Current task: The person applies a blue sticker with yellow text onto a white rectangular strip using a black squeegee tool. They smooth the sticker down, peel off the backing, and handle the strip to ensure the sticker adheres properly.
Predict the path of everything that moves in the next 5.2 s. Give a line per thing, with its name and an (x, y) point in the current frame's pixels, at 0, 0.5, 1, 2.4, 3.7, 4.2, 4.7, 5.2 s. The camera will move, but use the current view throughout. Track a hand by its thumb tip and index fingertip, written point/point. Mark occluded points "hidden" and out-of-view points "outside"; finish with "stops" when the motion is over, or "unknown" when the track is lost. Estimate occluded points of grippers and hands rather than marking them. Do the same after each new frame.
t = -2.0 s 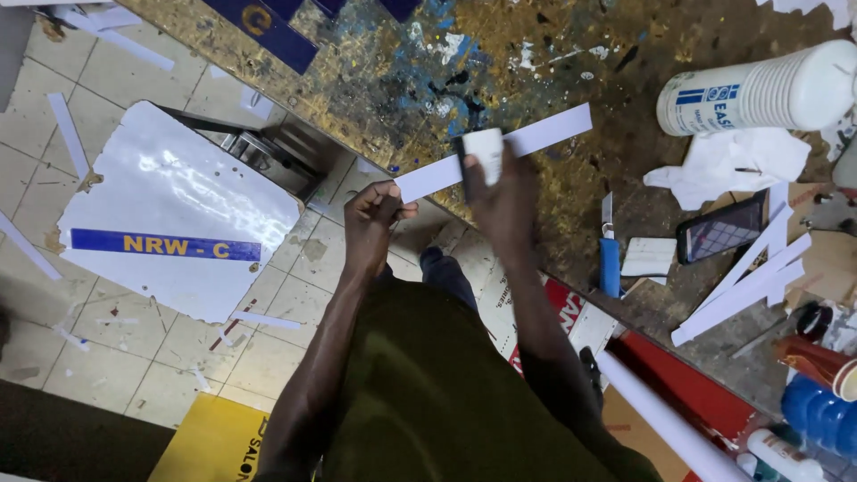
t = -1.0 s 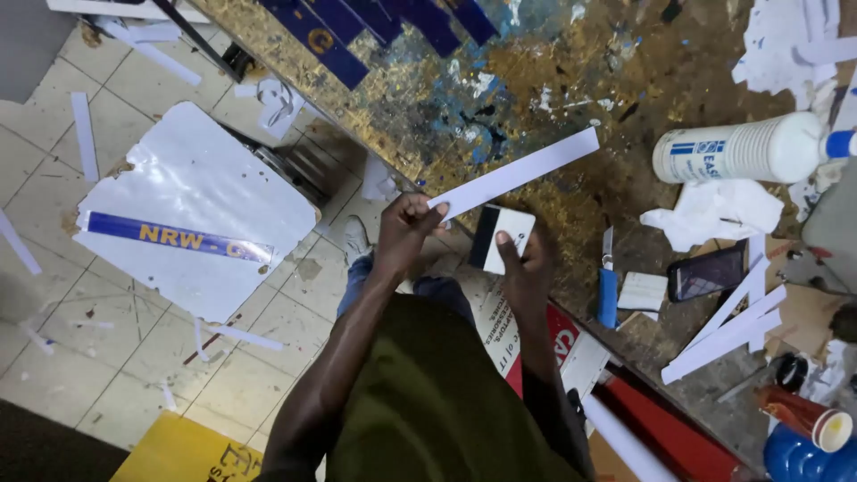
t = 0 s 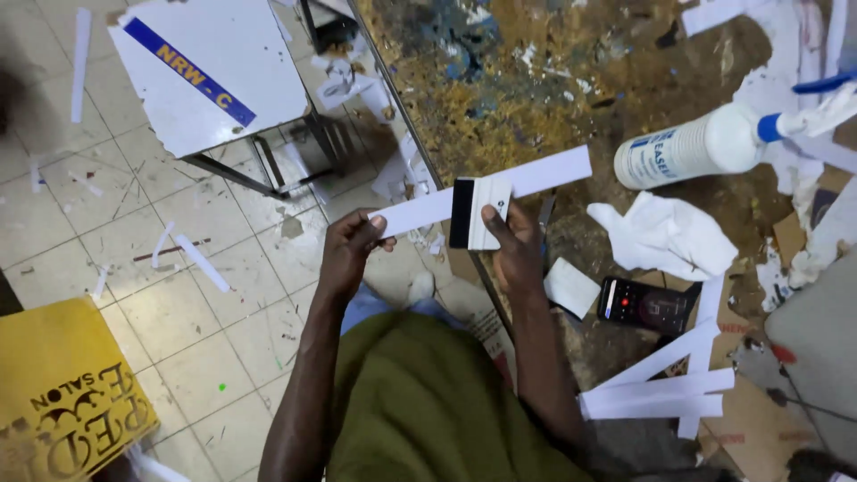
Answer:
white strip with blue and yellow sticker face: (479, 193) (393, 215) (263, 232) (247, 258) (282, 242) (280, 235) (247, 255) (247, 256)
white squeegee with black edge: (479, 214) (401, 234) (267, 249) (260, 268) (300, 246) (303, 237) (273, 254) (275, 254)
left hand: (380, 215)/(390, 216) (290, 255)/(340, 219) (219, 247)/(243, 268) (130, 326)/(161, 307) (189, 311)/(229, 288) (168, 307)/(217, 279) (227, 318)/(234, 283) (186, 307)/(237, 282)
right hand: (484, 204)/(485, 179) (407, 232)/(401, 214) (270, 243)/(261, 239) (255, 257)/(253, 268) (300, 236)/(294, 239) (305, 228)/(299, 227) (269, 246)/(270, 245) (270, 247)/(269, 243)

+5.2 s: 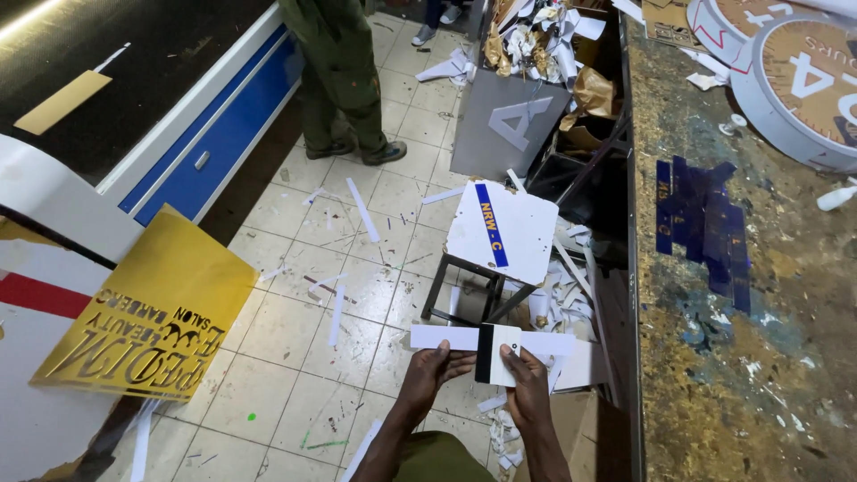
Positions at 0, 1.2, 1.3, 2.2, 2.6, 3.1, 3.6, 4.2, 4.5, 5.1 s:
white strip with blue and yellow sticker face: (491, 341) (482, 328) (483, 333) (505, 312) (487, 316) (476, 325) (529, 336) (632, 397) (677, 439) outside
white squeegee with black edge: (498, 355) (489, 344) (491, 347) (508, 324) (493, 330) (482, 337) (532, 351) (629, 412) (669, 469) outside
left hand: (448, 341)/(473, 352) (461, 329)/(473, 333) (462, 330)/(473, 331) (378, 304)/(399, 293) (438, 307)/(442, 300) (403, 316)/(426, 317) (466, 325)/(479, 336) (563, 352)/(567, 375) (608, 379)/(613, 402) outside
right hand: (503, 348)/(498, 345) (493, 337)/(492, 330) (494, 338)/(496, 333) (511, 317)/(512, 313) (497, 322)/(495, 319) (485, 329)/(483, 329) (536, 347)/(535, 341) (639, 409)/(639, 397) (681, 470)/(687, 457) outside

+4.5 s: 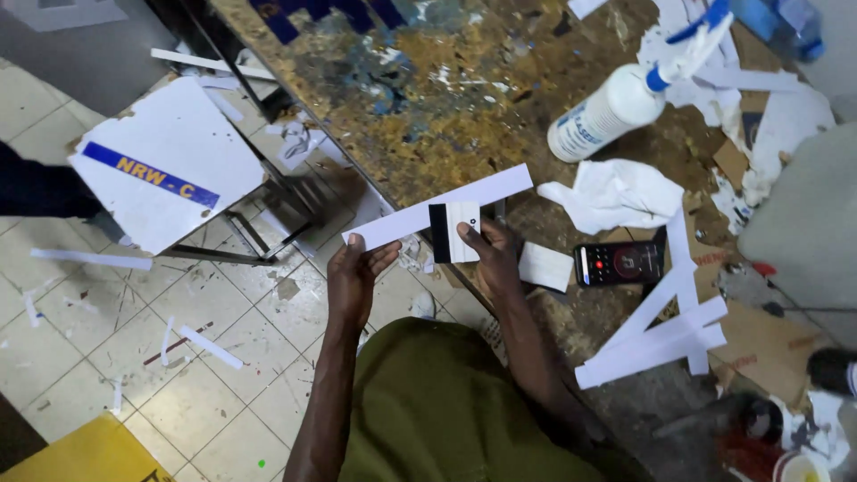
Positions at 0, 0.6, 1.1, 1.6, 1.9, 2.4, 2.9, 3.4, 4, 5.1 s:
white strip with blue and yellow sticker face: (438, 210) (567, 271) (622, 375) (681, 459) (714, 478) outside outside outside outside outside
white squeegee with black edge: (455, 232) (597, 293) (635, 414) outside outside outside outside outside outside outside
left hand: (352, 233)/(377, 239) (527, 272)/(521, 272) (583, 283)/(571, 304) (649, 450)/(649, 446) (727, 447)/(697, 456) (739, 366)/(746, 385) outside (778, 467)/(735, 458) (777, 413)/(760, 431) (721, 377)/(726, 385)
right hand: (460, 226)/(459, 207) (605, 284)/(599, 276) (650, 405)/(625, 428) outside outside outside outside outside outside outside

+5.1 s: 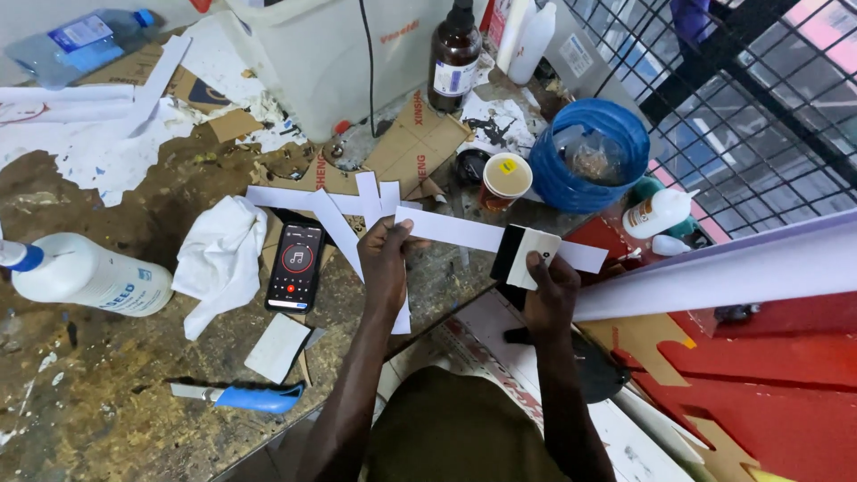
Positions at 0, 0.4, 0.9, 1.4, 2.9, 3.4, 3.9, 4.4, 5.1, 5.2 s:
white strip with blue and yellow sticker face: (499, 240) (495, 242) (493, 245) (485, 253) (337, 299) (233, 365) (218, 397) (126, 474) outside outside
white squeegee with black edge: (525, 257) (522, 259) (520, 261) (508, 269) (369, 299) (261, 352) (261, 360) (169, 441) outside outside
left hand: (407, 224)/(416, 221) (395, 225)/(412, 227) (398, 233)/(405, 225) (386, 239)/(396, 234) (231, 373)/(231, 380) outside outside outside outside outside
right hand: (526, 255)/(529, 238) (524, 255)/(526, 240) (521, 254)/(518, 249) (503, 261)/(505, 276) (366, 288)/(359, 270) (263, 353)/(255, 333) (259, 350)/(252, 340) (149, 442)/(138, 423) outside/(88, 457) outside/(79, 461)

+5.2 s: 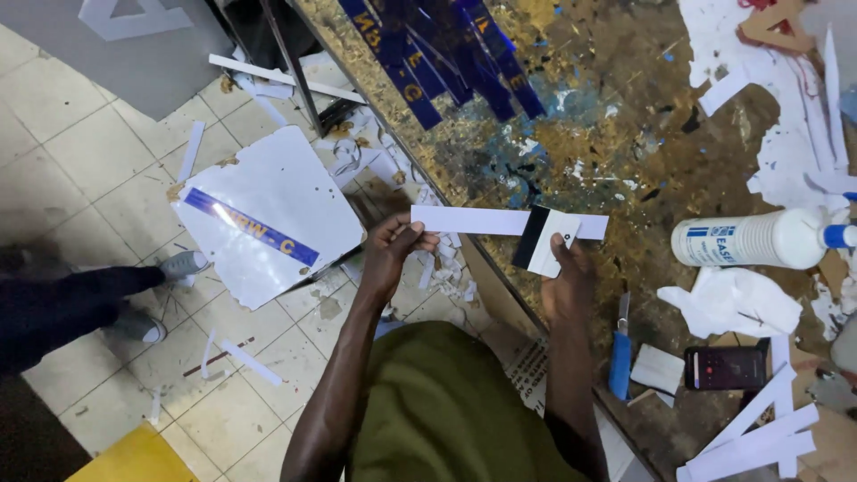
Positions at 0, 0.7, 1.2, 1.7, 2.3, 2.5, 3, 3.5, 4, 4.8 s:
white strip with blue and yellow sticker face: (509, 222) (570, 231) (584, 236) (574, 234) (556, 234) (558, 234) (526, 211) (524, 217) (529, 222) (495, 235)
white squeegee with black edge: (546, 241) (609, 257) (622, 264) (613, 267) (598, 269) (596, 270) (525, 284) (533, 269) (613, 280) (607, 274)
left hand: (419, 223)/(427, 219) (470, 222)/(467, 198) (486, 221)/(480, 192) (513, 224)/(499, 215) (530, 219)/(511, 218) (526, 219)/(512, 219) (492, 205)/(485, 207) (485, 208)/(480, 208) (486, 209)/(481, 209) (500, 199)/(501, 202)
right hand: (559, 237)/(557, 223) (622, 253)/(622, 236) (637, 260)/(636, 243) (628, 262)/(628, 242) (611, 264)/(607, 244) (607, 266)/(604, 242) (528, 286)/(519, 270) (534, 274)/(526, 261) (618, 279)/(612, 262) (624, 265)/(611, 259)

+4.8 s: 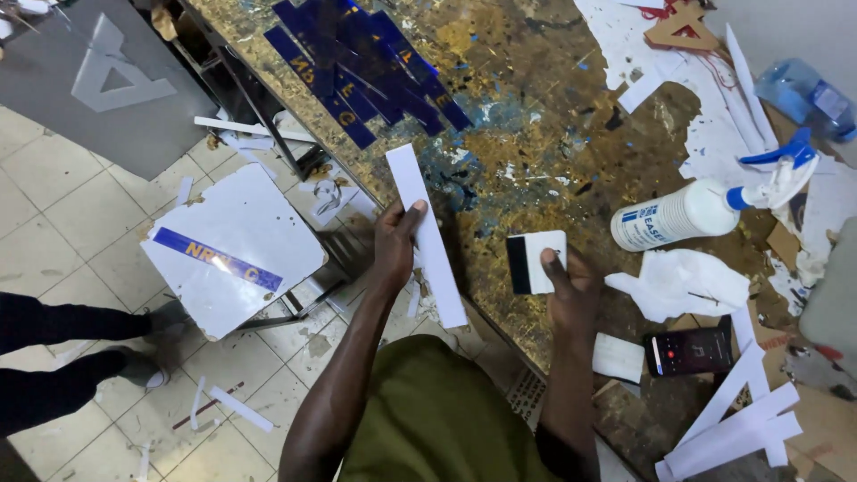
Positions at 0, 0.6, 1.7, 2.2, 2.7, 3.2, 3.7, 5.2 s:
white strip with blue and yellow sticker face: (426, 236) (418, 244) (439, 225) (457, 227) (456, 218) (438, 214) (424, 226) (408, 229)
white squeegee with black edge: (537, 262) (492, 253) (476, 249) (479, 248) (471, 249) (459, 229) (437, 243) (489, 289)
left hand: (424, 201)/(429, 205) (433, 212)/(440, 224) (442, 231)/(443, 239) (455, 240)/(456, 250) (454, 229)/(455, 245) (439, 229)/(447, 232) (433, 237)/(440, 238) (440, 234)/(464, 196)
right hand: (549, 252)/(540, 248) (498, 205)/(486, 210) (489, 201)/(487, 202) (487, 220)/(484, 216) (474, 210)/(471, 211) (466, 191)/(469, 174) (446, 207)/(445, 203) (482, 222)/(478, 250)

